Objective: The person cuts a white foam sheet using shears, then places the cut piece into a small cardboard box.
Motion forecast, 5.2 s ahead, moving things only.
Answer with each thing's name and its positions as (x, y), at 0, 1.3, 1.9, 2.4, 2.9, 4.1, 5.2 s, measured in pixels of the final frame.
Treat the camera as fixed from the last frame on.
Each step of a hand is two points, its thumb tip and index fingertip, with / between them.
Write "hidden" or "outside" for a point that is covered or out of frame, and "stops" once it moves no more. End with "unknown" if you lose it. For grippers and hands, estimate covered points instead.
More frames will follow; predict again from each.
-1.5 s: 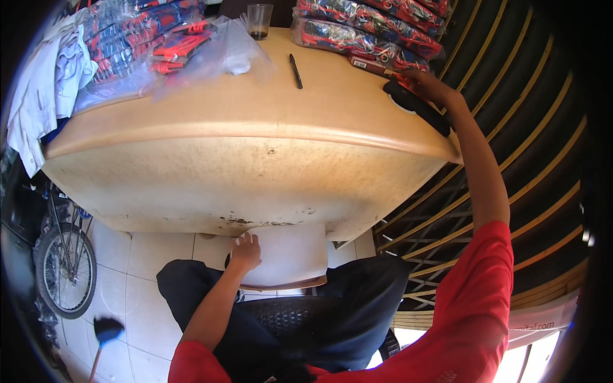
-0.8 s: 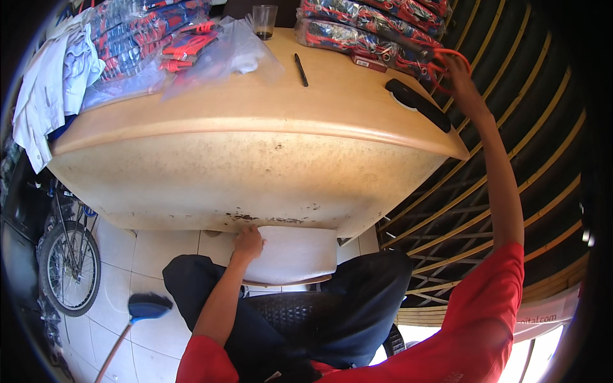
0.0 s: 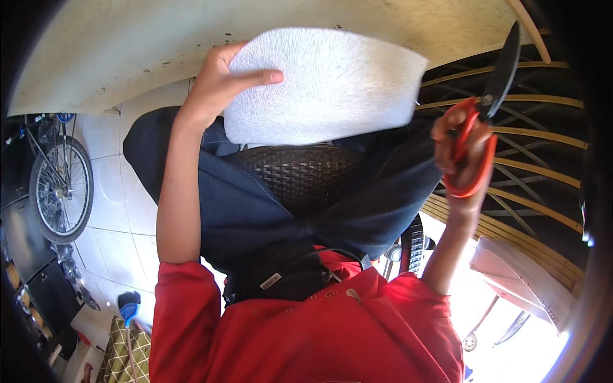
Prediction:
red-handled shears: (484, 110) (464, 200) (448, 198) (399, 256) (359, 254) (345, 235) (331, 220)
white foam sheet: (321, 86) (401, 112) (347, 122) (283, 146) (280, 151) (276, 157) (287, 167)
left hand: (282, 81)/(276, 52) (341, 146)/(333, 123) (326, 169)/(305, 145) (286, 157)/(275, 151) (286, 162)/(271, 150) (291, 166)/(276, 152) (309, 196)/(289, 162)
right hand: (489, 124)/(450, 119) (439, 183)/(434, 181) (423, 193)/(440, 185) (400, 254)/(380, 258) (354, 270)/(351, 253) (339, 257)/(334, 256) (328, 252)/(334, 239)

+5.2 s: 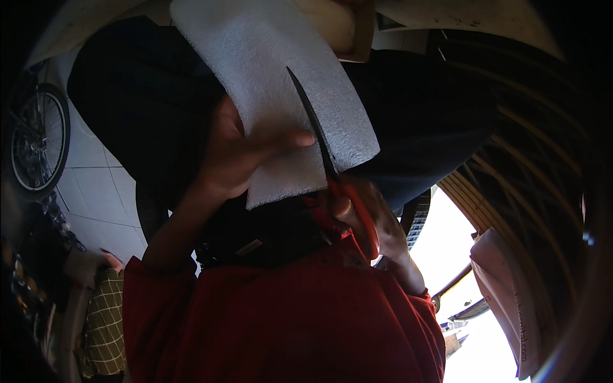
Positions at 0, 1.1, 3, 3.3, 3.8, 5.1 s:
red-handled shears: (333, 177) (331, 182) (348, 170) (347, 157) (362, 153) (336, 114)
white foam sheet: (283, 96) (282, 94) (284, 66) (293, 53) (335, 49) (338, 34)
left hand: (309, 141)/(286, 88) (256, 62)/(245, 56) (223, 21)/(233, 4) (233, 22)/(238, 5) (258, 16)/outside (248, 16)/outside
right hand: (325, 226)/(332, 200) (317, 221)/(318, 196) (352, 208)/(352, 209) (349, 201)/(352, 198) (340, 198)/(356, 190) (315, 141)/(338, 150)

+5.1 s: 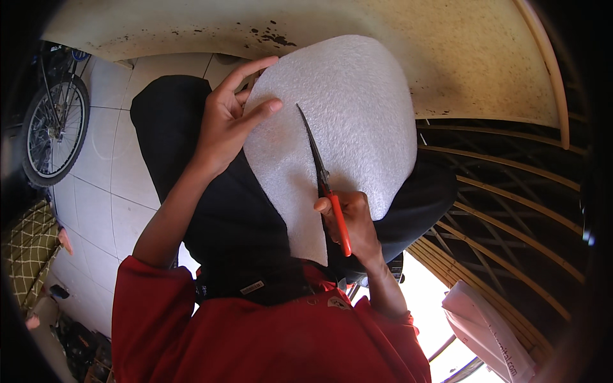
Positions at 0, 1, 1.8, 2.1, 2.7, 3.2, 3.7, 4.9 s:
red-handled shears: (327, 187) (326, 165) (317, 144) (315, 141) (377, 143) (403, 146) (395, 146) (384, 170)
white foam sheet: (335, 129) (339, 129) (344, 128) (352, 112) (337, 146) (327, 151) (311, 139) (309, 136)
white foam strip: hidden hidden hidden (283, 163) (295, 127) (321, 92) (342, 105) hidden
left hand: (282, 107)/(273, 62) (290, 112)/(281, 68) (288, 115)/(284, 90) (284, 112)/(284, 98) (276, 90)/(274, 85) (292, 75)/(278, 73) (286, 117)/(269, 115) (289, 172)/(275, 144)
right hand: (310, 205)/(325, 216) (314, 176)/(340, 205) (305, 145)/(331, 181) (301, 144)/(329, 180) (358, 154)/(361, 153) (384, 149)/(383, 151) (378, 150)/(377, 152) (355, 177)/(365, 184)

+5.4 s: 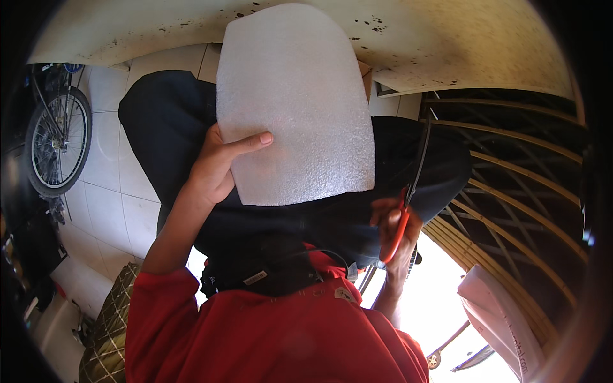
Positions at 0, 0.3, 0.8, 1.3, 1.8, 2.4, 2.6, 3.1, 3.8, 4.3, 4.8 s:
red-handled shears: (406, 201) (377, 242) (340, 242) (332, 226) (333, 228) (328, 219) (328, 217) (323, 215) (326, 201) (325, 204) (329, 192)
left hand: (273, 142)/(265, 124) (271, 133)/(262, 116) (271, 123)/(260, 107) (275, 129)/(264, 112) (275, 128)/(265, 113) (284, 141)/(273, 120) (285, 142)/(273, 121) (281, 137)/(269, 119) (287, 151)/(277, 125) (289, 152)/(277, 124) (293, 167)/(282, 129)
right hand: (389, 210)/(377, 204) (355, 254)/(348, 244) (330, 258)/(325, 248) (327, 246)/(325, 248) (313, 252)/(328, 253) (311, 237)/(328, 247) (311, 236)/(329, 251) (323, 239)/(327, 247) (308, 217)/(323, 236) (315, 222)/(325, 237) (318, 209)/(330, 226)

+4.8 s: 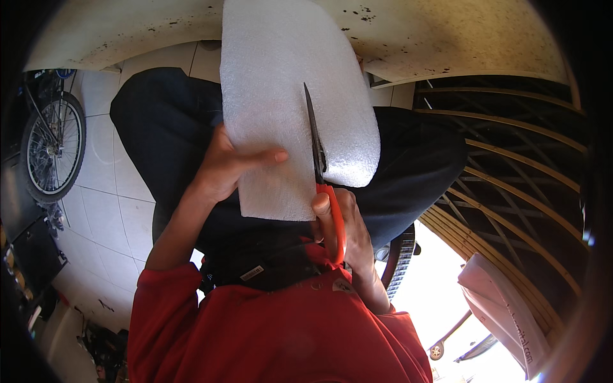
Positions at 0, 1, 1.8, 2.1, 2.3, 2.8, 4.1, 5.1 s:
red-handled shears: (321, 182) (317, 183) (313, 192) (313, 193) (312, 182) stops
white foam sheet: (292, 103) (292, 102) (281, 105) (279, 110) (282, 115) (278, 116) (276, 125) (269, 134)
left hand: (284, 158)/(272, 121) (258, 112)/(261, 103) (271, 117)/(257, 97) (268, 119)/(255, 99) (277, 134)/(262, 108) (273, 128)/(261, 106) (273, 127)/(266, 117) (276, 108)/(266, 100)
right hand: (310, 198)/(324, 217) (300, 201)/(314, 212) (294, 210)/(317, 221) (298, 213)/(318, 224) (302, 201)/(319, 224) (294, 197)/(308, 204) (299, 199)/(311, 205) (302, 205)/(315, 207)

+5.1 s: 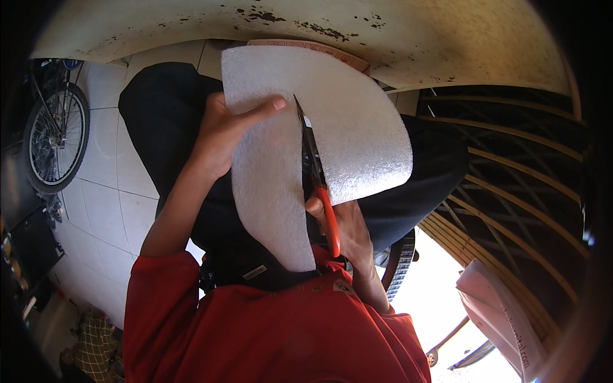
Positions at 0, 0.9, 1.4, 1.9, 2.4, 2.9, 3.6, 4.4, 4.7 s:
red-handled shears: (319, 184) (316, 171) (317, 171) (320, 123) (321, 134) (453, 182) (325, 199) (298, 166) (307, 171)
white foam sheet: (278, 134) (272, 148) (269, 155) (278, 160) (276, 144) (343, 104) (267, 76) (163, 84) (140, 96)
white foam strip: hidden hidden hidden hidden (350, 107) (376, 130) (336, 73) (195, 27) (165, 42)
left hand: (287, 109)/(275, 101) (285, 109)/(281, 105) (288, 114)/(279, 108) (298, 114)/(292, 109) (256, 85)/(264, 89) (319, 69)/(312, 74) (253, 20)/(215, 10) (87, 66)/(89, 58) (74, 86)/(86, 76)
right hand: (308, 205)/(319, 208) (300, 182)/(311, 198) (316, 182)/(318, 202) (321, 119)/(318, 166) (312, 141)/(322, 166) (444, 172)/(425, 179) (334, 219)/(349, 198) (319, 171)/(323, 170) (305, 92)/(310, 72)

